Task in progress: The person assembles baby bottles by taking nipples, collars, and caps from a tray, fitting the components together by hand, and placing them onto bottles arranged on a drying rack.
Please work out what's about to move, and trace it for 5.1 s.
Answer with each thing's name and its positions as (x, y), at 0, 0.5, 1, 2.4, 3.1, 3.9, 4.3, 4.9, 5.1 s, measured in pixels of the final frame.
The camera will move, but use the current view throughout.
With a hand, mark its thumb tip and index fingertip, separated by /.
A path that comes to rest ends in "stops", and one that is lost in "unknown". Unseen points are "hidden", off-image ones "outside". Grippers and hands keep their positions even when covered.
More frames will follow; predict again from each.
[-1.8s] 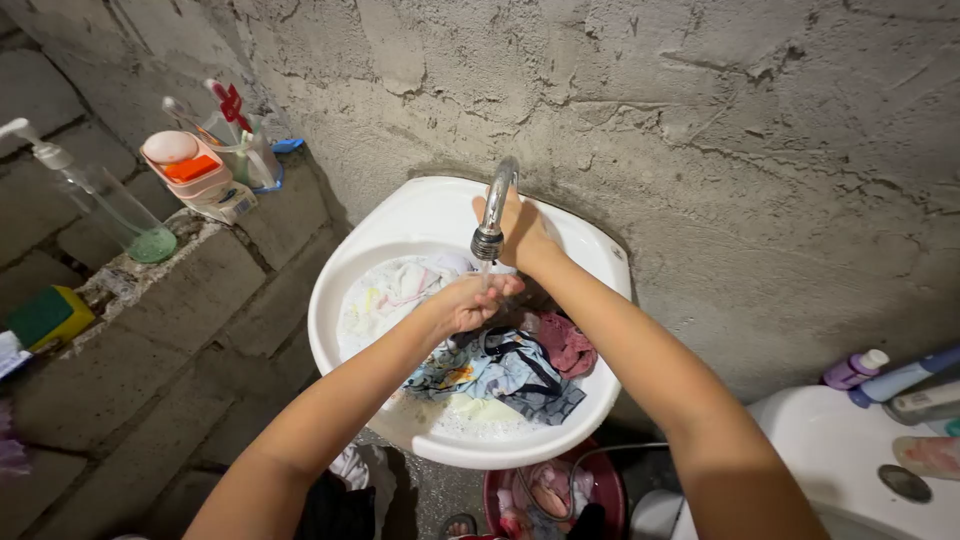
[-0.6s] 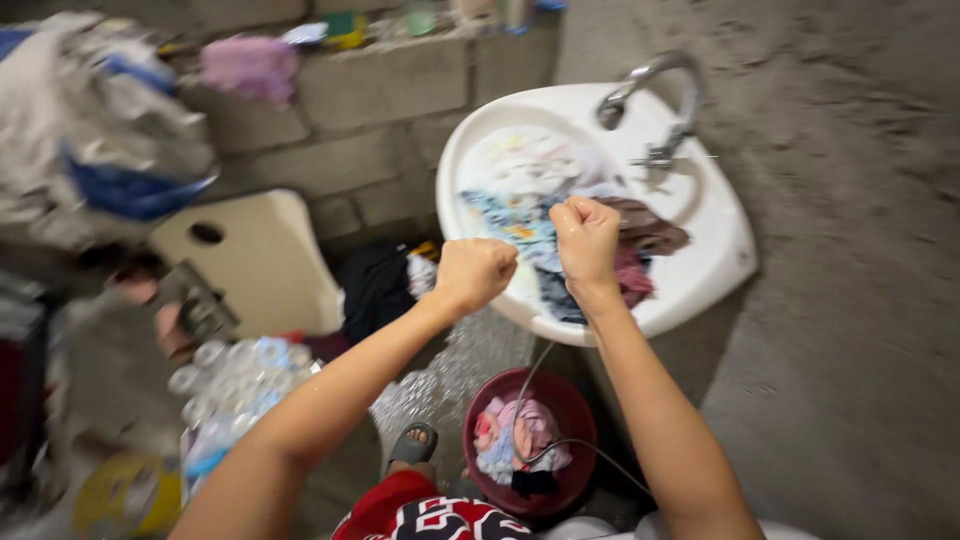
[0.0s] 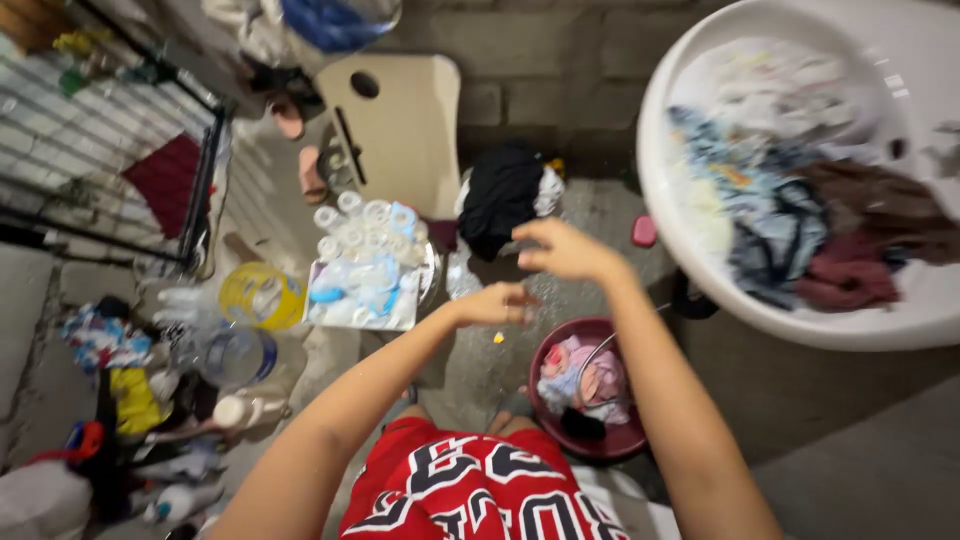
metal tray of bottle parts: (363, 295) (363, 295) (363, 295) (363, 295) (385, 281) (386, 277) (403, 286) (466, 316) (502, 357)
baby bottle with blue handles: (357, 280) (357, 280) (357, 280) (363, 242) (286, 237) (312, 238) (337, 242) (415, 263) (466, 299)
left hand: (528, 319)/(541, 306) (483, 362)/(499, 344) (339, 350)/(343, 350) (358, 274)/(354, 242) (316, 262)/(296, 243) (328, 265)/(320, 251) (348, 273)/(343, 256) (414, 288)/(413, 262) (461, 316)/(466, 288)
right hand: (521, 262)/(513, 237) (527, 318)/(540, 309) (452, 316)/(454, 311) (402, 262)/(407, 262) (441, 297)/(445, 295) (447, 285)/(452, 283) (459, 300)/(464, 296) (520, 350)/(526, 348) (555, 403)/(561, 404)

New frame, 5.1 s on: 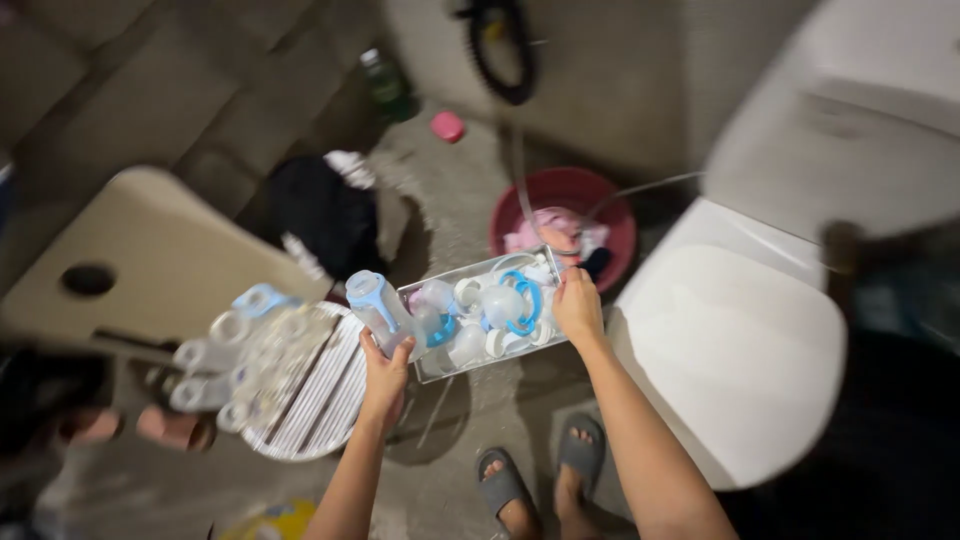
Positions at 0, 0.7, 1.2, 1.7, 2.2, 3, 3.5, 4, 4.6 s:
metal tray of bottle parts: (483, 315) (693, 308) (724, 302) (717, 310) stops
baby bottle with blue handles: (382, 312) (630, 252) (678, 232) (527, 293) (302, 427) (277, 420) (292, 388) stops
left hand: (410, 341)/(383, 321) (615, 292)/(591, 263) (646, 277)/(621, 245) (538, 324)/(502, 293) (347, 414)/(306, 424) (339, 417)/(281, 432) (464, 399)/(441, 382) (603, 361)/(601, 348) (633, 342)/(630, 334)
right hand: (561, 285)/(564, 279) (769, 329)/(772, 324) (760, 318)/(781, 295) (547, 317)/(532, 278) (367, 381)/(347, 366) (335, 399)/(322, 388) (391, 354)/(375, 342) (664, 302)/(664, 289) (731, 283)/(725, 270)

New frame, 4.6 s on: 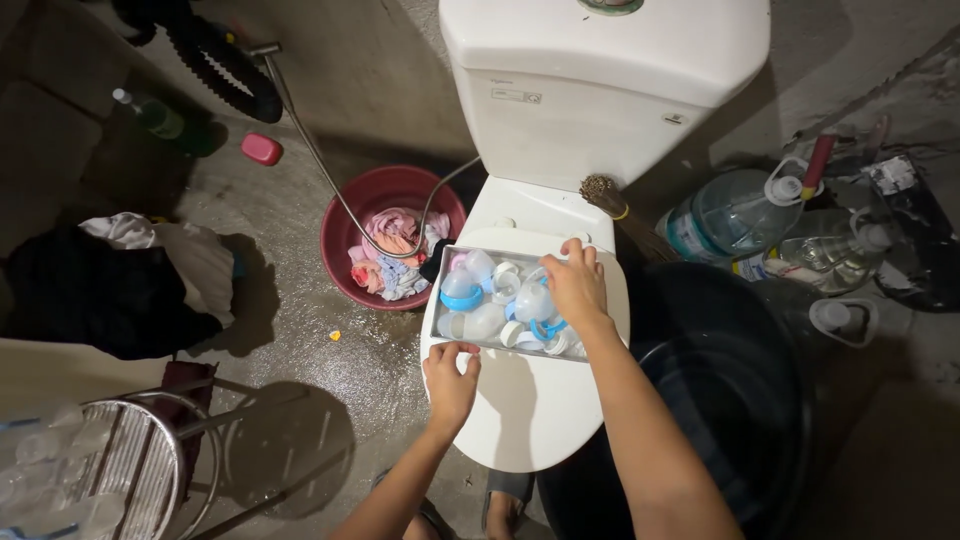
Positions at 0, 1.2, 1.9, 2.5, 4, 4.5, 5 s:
clear nipple with weighted straw: hidden (509, 287) hidden hidden hidden (515, 278) (528, 267)
left hand: (476, 360)/(473, 352) (500, 316)/(489, 284) (469, 307)/(456, 283) (478, 304)/(471, 287) (497, 291)/(491, 276) (498, 292)/(493, 278) (511, 290)/(506, 270)
right hand: (550, 277)/(542, 265) (527, 288)/(530, 281) (591, 271)/(585, 263) (594, 269)/(592, 267) (596, 268)/(594, 268) (601, 274)/(602, 271) (572, 257)/(580, 243)

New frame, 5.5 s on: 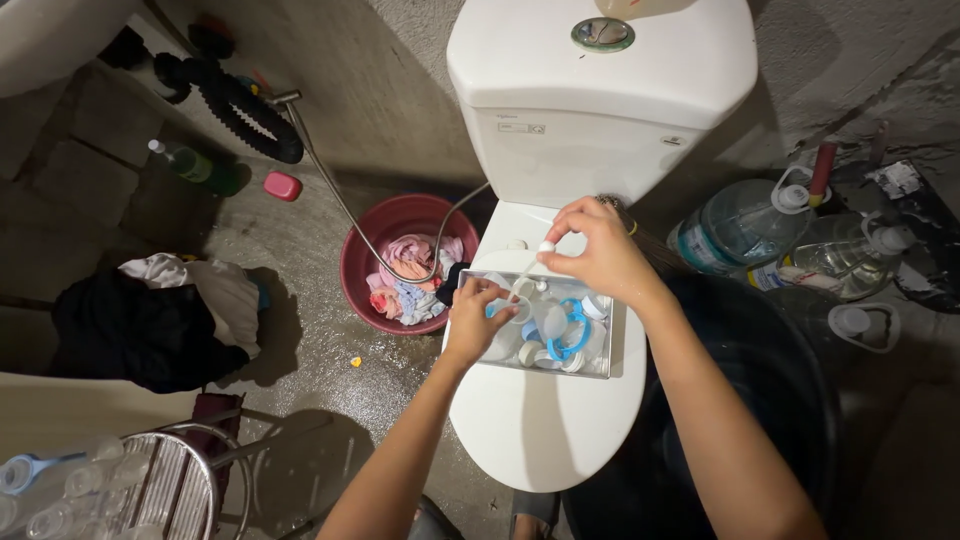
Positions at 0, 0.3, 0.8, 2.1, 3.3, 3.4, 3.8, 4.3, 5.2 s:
baby bottle with blue handles: (48, 468) (48, 468) (48, 468) (48, 468) (48, 468) (48, 468) (48, 468) (48, 468) (133, 471)
clear nipple with weighted straw: (519, 294) (482, 310) (433, 344) (346, 460) outside outside outside hidden hidden
clear silicone nipple: hidden hidden hidden (439, 348) outside outside outside (23, 510) hidden
left hand: (516, 314)/(510, 298) (478, 324)/(473, 318) (453, 355)/(437, 331) (380, 477)/(349, 432) outside outside outside outside outside
right hand: (544, 265)/(553, 250) (552, 262)/(565, 258) (485, 329)/(471, 328) (444, 366)/(443, 346) outside outside outside (19, 523)/(27, 509) (145, 487)/(126, 453)

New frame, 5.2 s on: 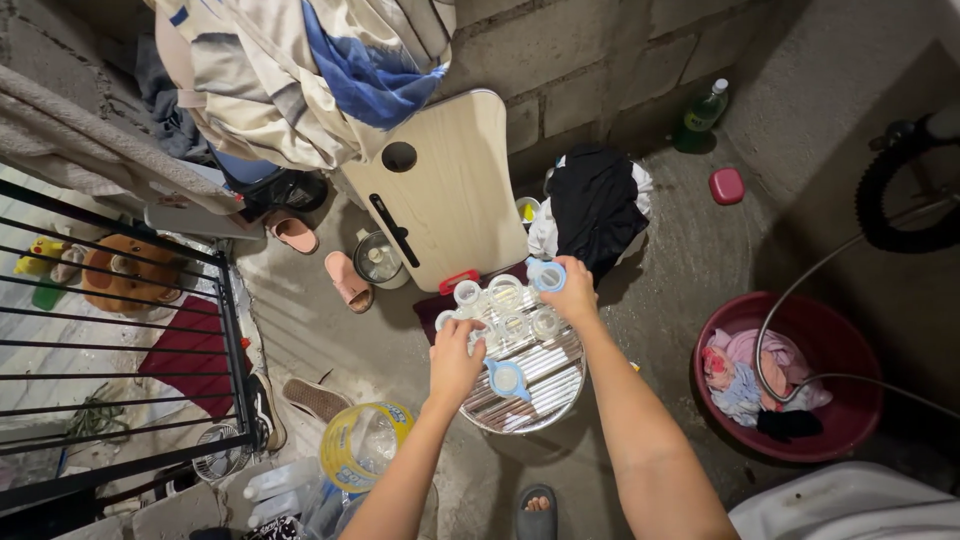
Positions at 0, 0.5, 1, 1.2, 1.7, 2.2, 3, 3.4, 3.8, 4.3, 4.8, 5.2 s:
baby bottle with blue handles: (546, 279) (594, 343) (543, 357) (548, 355) (532, 333) (517, 312) stops
left hand: (483, 344)/(480, 328) (494, 343)/(494, 326) (499, 353)/(494, 348) (505, 363)/(504, 355) (645, 389)/(654, 379) outside/(832, 539) (926, 532)/(947, 510) (937, 535)/(942, 502) (933, 539)/(949, 512) outside/(946, 533) outside outside
right hand: (542, 297)/(553, 263) (583, 361)/(611, 330) (539, 377)/(552, 340) (544, 376)/(562, 333) (665, 375)/(666, 370) outside outside outside outside outside outside outside

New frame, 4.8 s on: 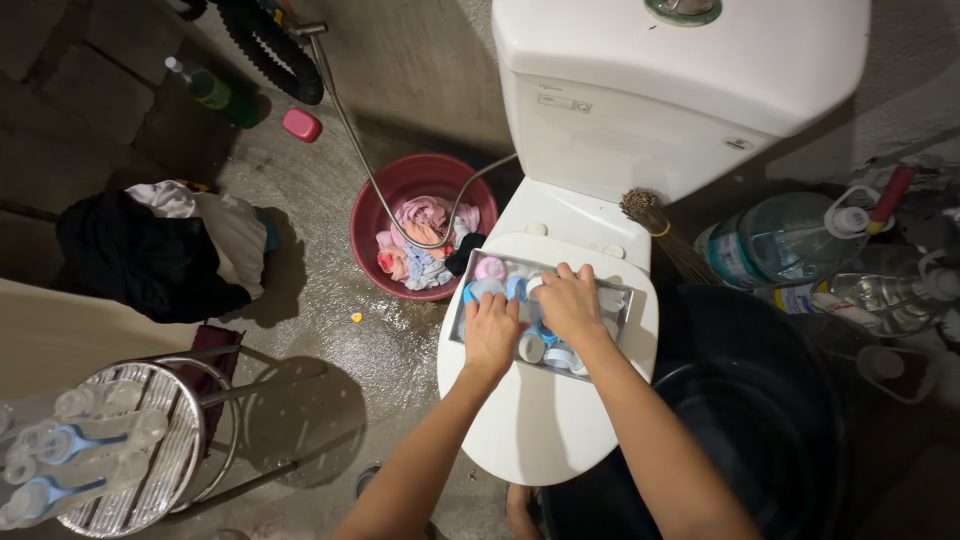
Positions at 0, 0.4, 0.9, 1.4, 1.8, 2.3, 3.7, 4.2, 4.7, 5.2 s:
light blue bottle collar: (516, 287) (516, 287) (522, 285) (527, 284) (532, 283) (525, 288) (478, 280) (471, 302) (466, 307) (442, 327)
clear dome bottle cap: hidden (564, 287) hidden hidden hidden hidden hidden (536, 303) (548, 293) (460, 324)
left hand: (527, 325)/(516, 307) (523, 328)/(509, 302) (481, 307)/(479, 285) (467, 326)/(467, 311) (510, 329)/(501, 278) (529, 312)/(522, 267) (495, 302)/(475, 270) (489, 324)/(466, 288) (482, 334)/(462, 293) (463, 355)/(444, 308)
right hand: (551, 317)/(540, 300) (556, 309)/(558, 273) (532, 288)/(530, 282) (533, 294)/(525, 289) (543, 278)/(545, 274) (530, 280)/(545, 278) (537, 344)/(524, 313) (539, 321)/(539, 287) (543, 310)/(549, 278) (455, 342)/(453, 304)

